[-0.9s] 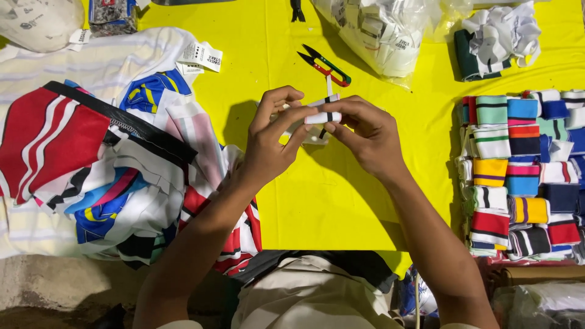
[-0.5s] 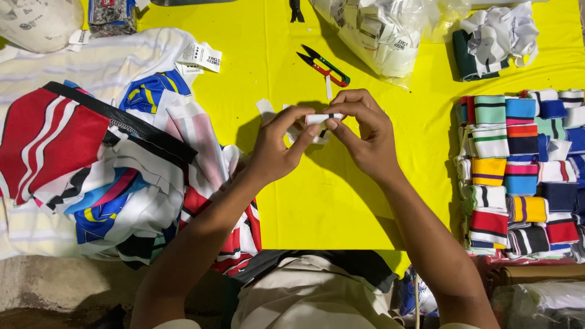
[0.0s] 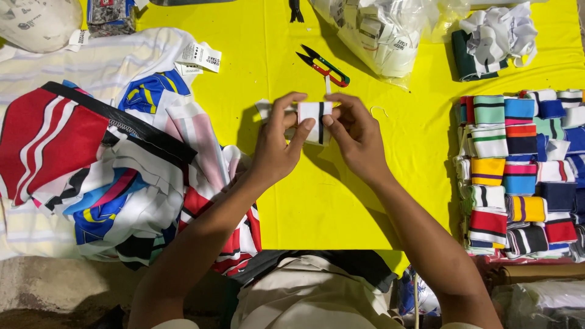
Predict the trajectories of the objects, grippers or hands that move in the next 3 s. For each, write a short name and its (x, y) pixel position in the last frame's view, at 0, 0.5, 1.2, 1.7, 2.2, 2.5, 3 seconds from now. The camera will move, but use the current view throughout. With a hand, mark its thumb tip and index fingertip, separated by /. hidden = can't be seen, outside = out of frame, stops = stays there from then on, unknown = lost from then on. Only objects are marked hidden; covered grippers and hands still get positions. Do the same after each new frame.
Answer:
left hand: (308, 120)/(307, 97) (314, 127)/(315, 111) (306, 118)/(309, 115) (304, 116)/(309, 103) (311, 123)/(313, 115) (309, 122)/(310, 114) (304, 116)/(305, 116)
right hand: (329, 120)/(326, 99) (324, 125)/(321, 109) (322, 123)/(324, 96) (320, 129)/(327, 114) (321, 124)/(320, 113) (320, 125)/(314, 115) (315, 127)/(309, 110)

